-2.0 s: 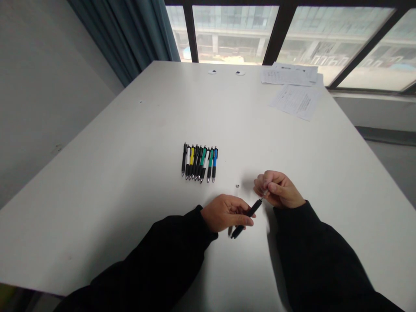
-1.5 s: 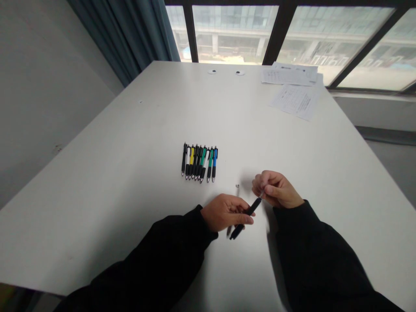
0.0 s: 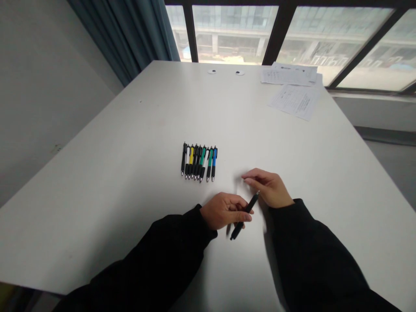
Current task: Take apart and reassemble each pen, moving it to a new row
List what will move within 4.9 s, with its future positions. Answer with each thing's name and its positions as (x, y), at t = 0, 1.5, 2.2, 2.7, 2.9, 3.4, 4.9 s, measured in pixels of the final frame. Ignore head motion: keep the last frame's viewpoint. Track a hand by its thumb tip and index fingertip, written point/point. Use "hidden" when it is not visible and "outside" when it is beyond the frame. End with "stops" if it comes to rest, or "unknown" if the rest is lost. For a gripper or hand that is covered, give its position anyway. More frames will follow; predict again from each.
silver pen tip cone: (244, 179) (254, 189) (254, 192) (254, 189) (253, 188) hidden hidden
left hand: (255, 220)/(253, 214) (253, 213)/(247, 212) (253, 213)/(249, 215) (249, 204)/(249, 214) (248, 202)/(248, 213) (252, 209)/(247, 216) (252, 206)/(245, 210)
right hand: (246, 182)/(243, 180) (256, 186)/(252, 186) (255, 190)/(256, 192) (256, 190)/(252, 188) (255, 191)/(252, 185) (250, 191)/(259, 194) (250, 184)/(249, 184)

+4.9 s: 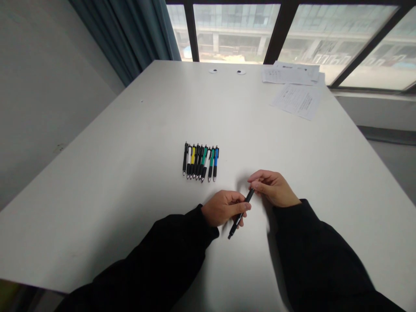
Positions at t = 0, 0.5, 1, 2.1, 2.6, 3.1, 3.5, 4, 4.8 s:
black retractable pen: (241, 213) (244, 218) (243, 214) (253, 201) (251, 193) (232, 167) (263, 162) (270, 165) (273, 161)
left hand: (254, 206)/(246, 210) (257, 215)/(247, 218) (254, 206)/(245, 209) (257, 222)/(251, 214) (255, 213)/(248, 206) (242, 185)/(235, 183) (238, 186)/(235, 185) (218, 175)/(215, 175) (217, 174)/(211, 173)
right hand: (251, 184)/(251, 184) (244, 189)/(262, 193) (247, 184)/(249, 183) (263, 173)/(256, 185) (262, 169)/(252, 183) (237, 194)/(244, 199) (261, 179)/(265, 185) (267, 179)/(271, 184) (265, 176)/(270, 188)

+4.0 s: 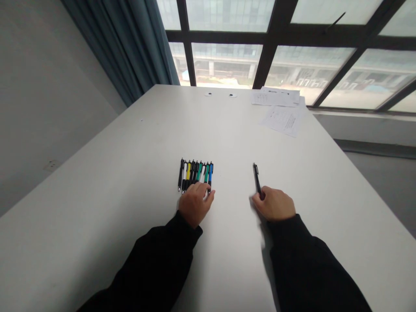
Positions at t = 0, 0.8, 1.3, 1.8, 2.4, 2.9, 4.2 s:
blue retractable pen: (211, 175) (211, 178) (211, 178) (212, 178) (229, 188) (227, 183) (228, 187)
left hand: (212, 191)/(209, 191) (211, 190)/(205, 189) (210, 189)/(203, 189) (211, 191)/(207, 193) (212, 184)/(213, 184) (206, 181)/(206, 180) (205, 183)/(206, 193)
right hand: (258, 194)/(262, 198) (256, 191)/(261, 203) (254, 192)/(263, 204) (250, 194)/(259, 207) (247, 190)/(246, 191) (253, 189)/(254, 187) (251, 186)/(251, 191)

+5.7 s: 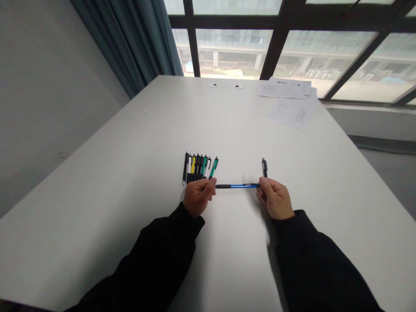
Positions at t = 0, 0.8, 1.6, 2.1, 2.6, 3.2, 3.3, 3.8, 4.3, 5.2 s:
blue retractable pen: (237, 185) (238, 182) (217, 196) (215, 197) (213, 201) (214, 197) stops
left hand: (214, 179)/(213, 196) (217, 184)/(217, 183) (238, 206)/(232, 200) (235, 199)/(228, 202) (234, 197)/(227, 210) (232, 193)/(225, 211) (232, 192)/(224, 211) (229, 189)/(226, 208) (231, 191)/(231, 207) (231, 191)/(231, 207)
right hand: (261, 179)/(263, 195) (261, 179)/(260, 181) (243, 193)/(240, 196) (238, 196)/(243, 209) (237, 197)/(240, 208) (236, 198)/(238, 209) (236, 198)/(238, 209) (236, 199)/(234, 197) (238, 195)/(237, 194) (238, 197)/(239, 195)

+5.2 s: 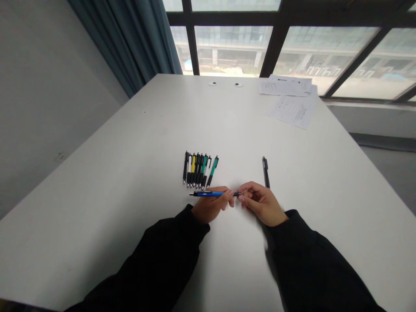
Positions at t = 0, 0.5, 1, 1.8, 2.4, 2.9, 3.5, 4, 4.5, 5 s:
blue retractable pen: (215, 194) (215, 194) (215, 194) (215, 190) (210, 187) (207, 185) (207, 185) (206, 185) (200, 182) (201, 183)
left hand: (232, 190)/(232, 207) (232, 190)/(232, 206) (231, 190)/(232, 203) (234, 190)/(236, 194) (231, 188)/(229, 192) (226, 185)/(226, 189) (227, 185)/(226, 189) (225, 184)/(225, 189) (221, 180)/(219, 184) (222, 181)/(220, 185)
right hand: (240, 196)/(240, 195) (239, 195)/(237, 193) (239, 196)/(238, 195) (239, 198)/(241, 195) (240, 196)/(241, 193) (240, 201)/(239, 201) (236, 199)/(234, 191) (243, 193)/(245, 195) (242, 203)/(240, 203) (241, 201)/(239, 200)

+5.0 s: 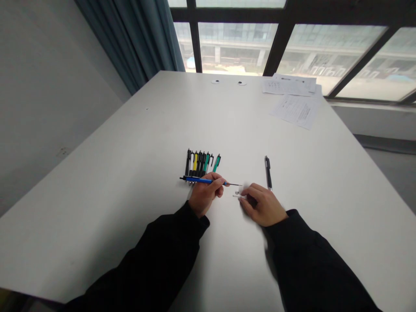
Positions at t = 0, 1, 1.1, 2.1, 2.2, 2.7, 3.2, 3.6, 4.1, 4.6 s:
blue retractable pen: (203, 181) (204, 181) (204, 181) (209, 183) (205, 180) (200, 178) (200, 178) (200, 178) (221, 199) (238, 207)
thin ink refill: (234, 185) (234, 185) (234, 185) (240, 191) (239, 190) (235, 198) stops
left hand: (224, 179)/(222, 183) (224, 179)/(222, 183) (224, 179)/(222, 183) (229, 183)/(228, 187) (224, 179)/(224, 184) (219, 174)/(218, 179) (219, 175)/(218, 180) (220, 175)/(219, 181) (243, 205)/(240, 201) (224, 209)/(224, 204)
right hand: (243, 199)/(241, 199) (243, 198)/(242, 199) (244, 198)/(242, 200) (247, 195)/(246, 195) (250, 195)/(250, 197) (250, 203)/(247, 204) (249, 200)/(246, 201) (248, 199)/(247, 201) (242, 207)/(240, 198) (257, 211)/(257, 208)

